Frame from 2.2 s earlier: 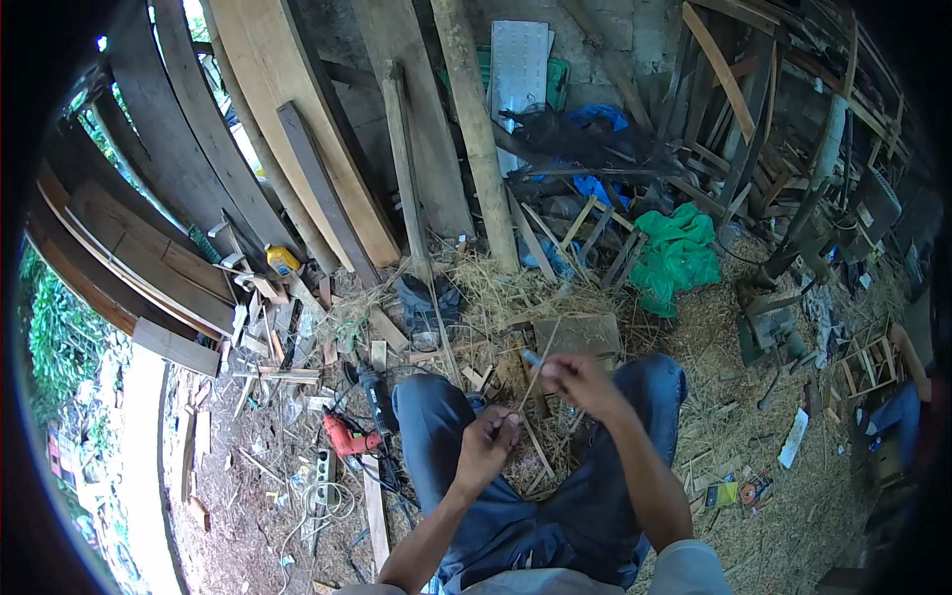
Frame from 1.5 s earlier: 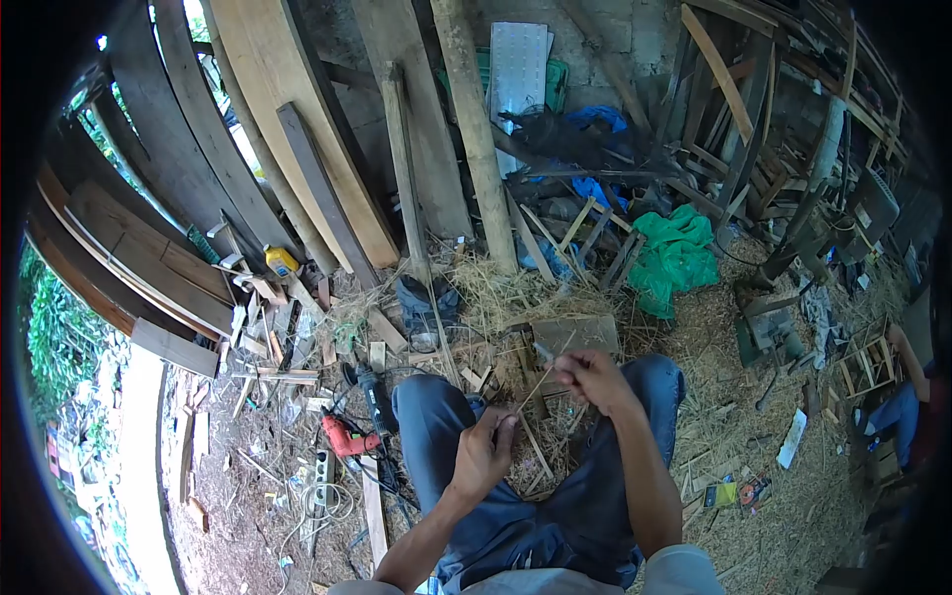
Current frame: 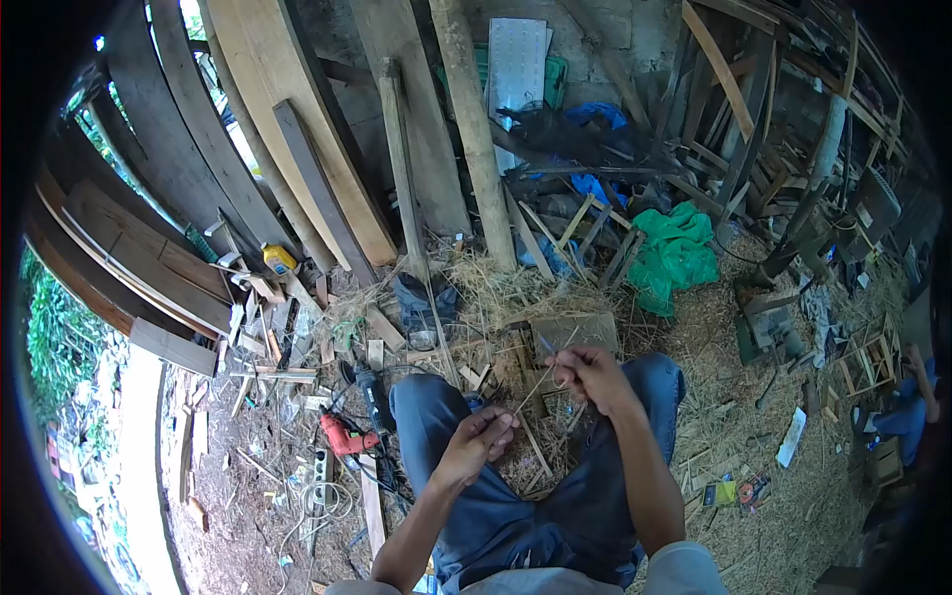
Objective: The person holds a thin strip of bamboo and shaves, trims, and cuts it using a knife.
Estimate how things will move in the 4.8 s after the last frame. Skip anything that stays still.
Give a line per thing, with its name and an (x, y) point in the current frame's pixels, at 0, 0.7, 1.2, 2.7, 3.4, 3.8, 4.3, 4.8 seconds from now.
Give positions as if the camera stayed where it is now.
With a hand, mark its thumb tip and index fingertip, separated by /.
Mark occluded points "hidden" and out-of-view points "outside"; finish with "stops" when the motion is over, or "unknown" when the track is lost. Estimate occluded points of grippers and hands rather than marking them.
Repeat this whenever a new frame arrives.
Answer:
thin bamboo strip: (546, 372) (535, 374) (535, 376) (538, 372) (538, 385) (514, 359) (538, 362) (538, 366)
small knife: (549, 350) (535, 357) (533, 356) (540, 354) (570, 332) (531, 358) (518, 376) (520, 380)
left hand: (509, 416)/(515, 425) (499, 414)/(507, 424) (503, 417)/(507, 424) (501, 417)/(499, 411) (497, 429)/(494, 424) (483, 406)/(483, 405) (502, 412)/(508, 415) (504, 414)/(502, 411)
right hand: (560, 354)/(547, 362) (545, 364)/(532, 372) (547, 363)/(534, 373) (548, 360)/(535, 370) (583, 335)/(570, 347) (544, 362)/(532, 369) (530, 381)/(518, 383) (527, 388)/(520, 396)

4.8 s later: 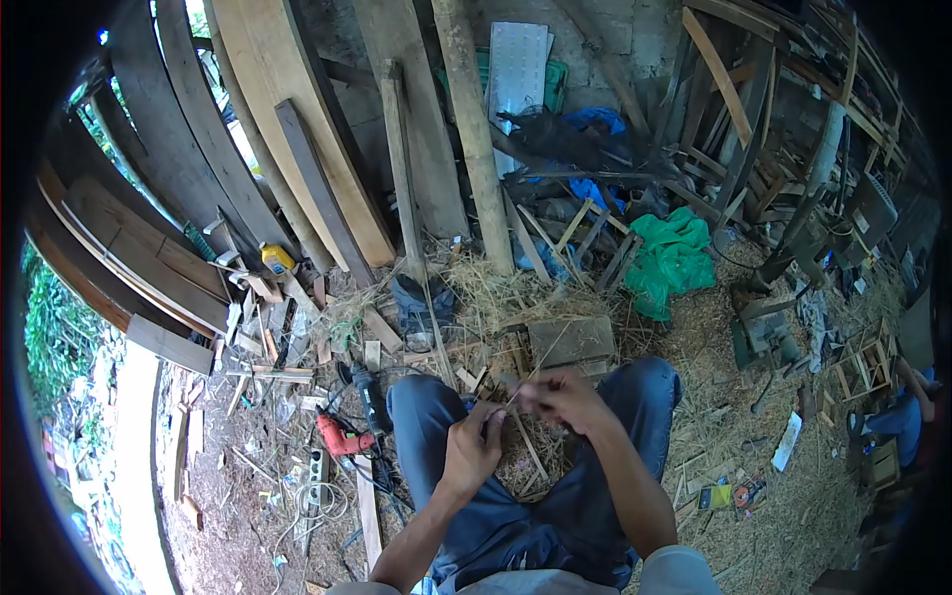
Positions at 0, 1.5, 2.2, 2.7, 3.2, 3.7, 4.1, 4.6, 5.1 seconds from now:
thin bamboo strip: (535, 367) (519, 381) (532, 390) (528, 385) (513, 396) (526, 394) (493, 413) (511, 444) (509, 450)
small knife: (518, 381) (599, 321) (577, 339) (533, 366) (503, 391) (518, 383) (561, 336) (511, 429) (502, 445)
left hand: (501, 415)/(499, 411) (476, 431)/(479, 430) (494, 432)/(496, 434) (506, 418)/(508, 418) (499, 415)/(501, 414) (505, 424)/(506, 424) (484, 434)/(486, 434) (493, 466)/(494, 464) (491, 468)/(496, 469)
right hand: (524, 388)/(517, 397) (594, 336)/(583, 338) (563, 352)/(564, 356) (521, 385)/(523, 381) (514, 397)/(501, 394) (529, 386)/(523, 391) (571, 347)/(556, 352) (522, 434)/(516, 438) (512, 448)/(503, 453)

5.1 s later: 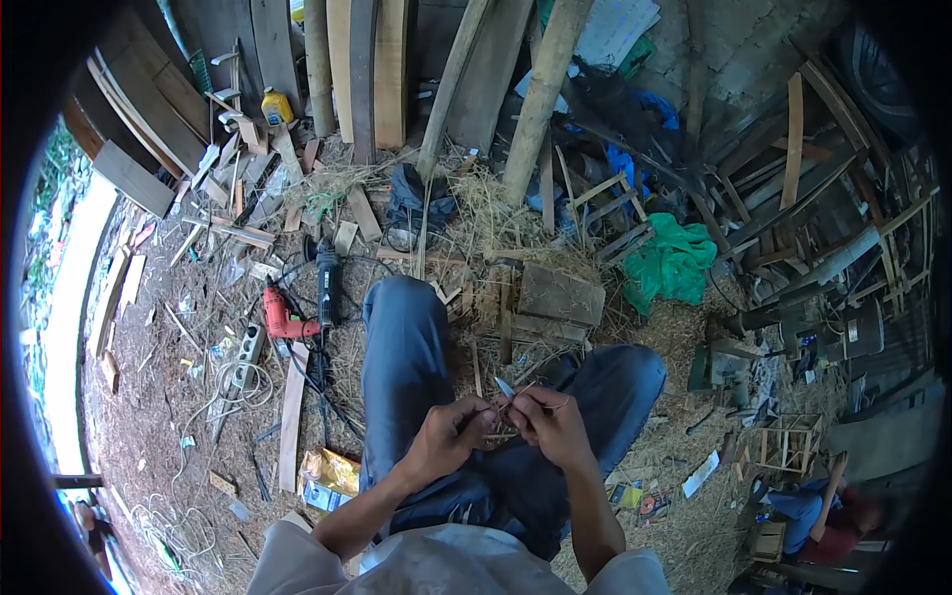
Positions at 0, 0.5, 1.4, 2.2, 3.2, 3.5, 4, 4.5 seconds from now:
small knife: (507, 391) (504, 397) (505, 392) (581, 350) (515, 390) (602, 342) (547, 363) (608, 343)
right hand: (518, 399)/(504, 401) (517, 404)/(504, 404) (518, 400)/(505, 402) (584, 365)/(568, 363) (527, 396)/(511, 399) (601, 358)/(581, 361) (554, 376)/(536, 381) (608, 360)/(590, 365)

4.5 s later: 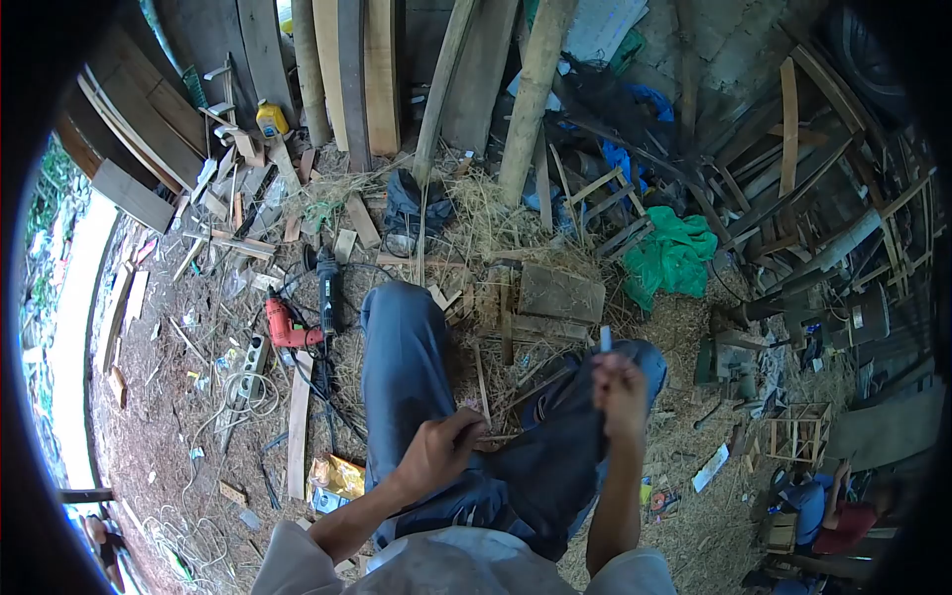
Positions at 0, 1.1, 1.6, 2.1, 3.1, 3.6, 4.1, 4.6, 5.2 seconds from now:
thin bamboo strip: (522, 399) (518, 379) (520, 374) (521, 364) (550, 382) (554, 382) (521, 358) (549, 385) (541, 377)
small knife: (605, 341) (559, 379) (554, 369) (536, 382) (549, 368) (556, 369) (588, 370) (564, 364) (596, 338)
left hand: (480, 429)/(482, 423) (481, 408)/(482, 401) (481, 408)/(484, 401) (479, 405)/(483, 399) (493, 424)/(491, 416) (490, 423)/(491, 417) (464, 403)/(463, 401) (482, 426)/(484, 420) (474, 412)/(473, 410)
right hand: (606, 358)/(588, 363) (556, 386)/(569, 365) (561, 381)/(561, 366) (542, 394)/(533, 372) (554, 385)/(543, 382) (564, 382)/(552, 381) (593, 367)/(582, 359) (569, 378)/(556, 377) (597, 352)/(584, 350)

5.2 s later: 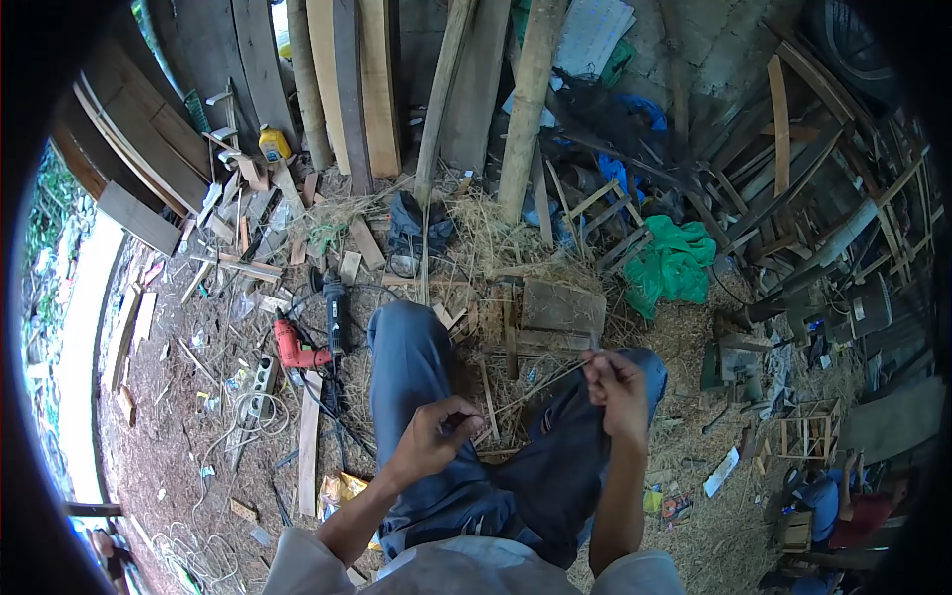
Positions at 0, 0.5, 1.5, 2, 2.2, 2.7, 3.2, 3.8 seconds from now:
thin bamboo strip: (541, 387) (547, 357) (544, 387) (541, 362) (546, 376) (534, 379) (536, 369) (547, 386)
small knife: (593, 347) (517, 380) (547, 375) (554, 369) (539, 371) (566, 366) (531, 378) (608, 334)
left hand: (479, 422)/(478, 420) (492, 411)/(491, 412) (491, 421)/(492, 422) (485, 406)/(486, 409) (494, 414)/(493, 414) (480, 408)/(484, 414) (482, 403)/(484, 409) (481, 421)/(482, 427)
right hand: (595, 360)/(582, 359) (528, 392)/(517, 382) (550, 389)/(537, 389) (562, 383)/(550, 376) (546, 385)/(531, 383) (570, 378)/(588, 345) (538, 391)/(528, 367) (603, 355)/(590, 355)

